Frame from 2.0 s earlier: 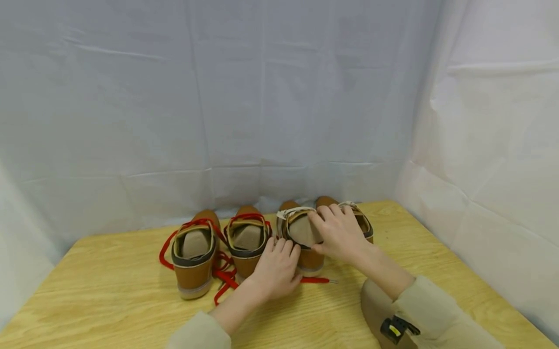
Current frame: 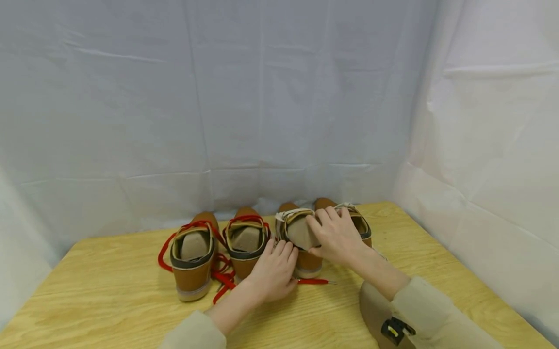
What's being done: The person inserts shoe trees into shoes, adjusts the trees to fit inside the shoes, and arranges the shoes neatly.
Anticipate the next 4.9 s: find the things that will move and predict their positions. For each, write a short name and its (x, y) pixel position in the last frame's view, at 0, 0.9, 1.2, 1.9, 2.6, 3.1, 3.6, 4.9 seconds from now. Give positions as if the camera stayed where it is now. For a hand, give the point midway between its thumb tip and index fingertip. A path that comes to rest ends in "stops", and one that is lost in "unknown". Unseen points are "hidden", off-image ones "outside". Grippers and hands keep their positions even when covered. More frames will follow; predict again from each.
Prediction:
right hand: (302, 234) (300, 233) (300, 232) (296, 231) (295, 230) (293, 227) stops

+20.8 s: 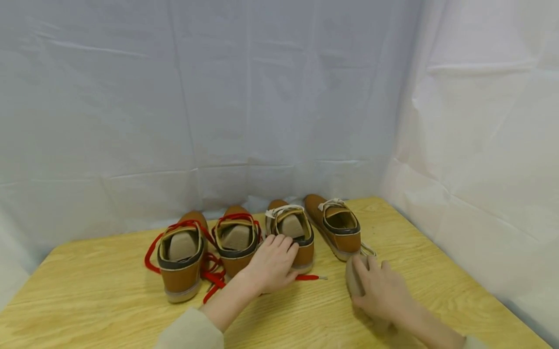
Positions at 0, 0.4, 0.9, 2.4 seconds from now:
beige shoe tree: (367, 290) (367, 266) (364, 246) (357, 236)
right hand: (345, 273) (346, 251) (345, 235) (335, 226)

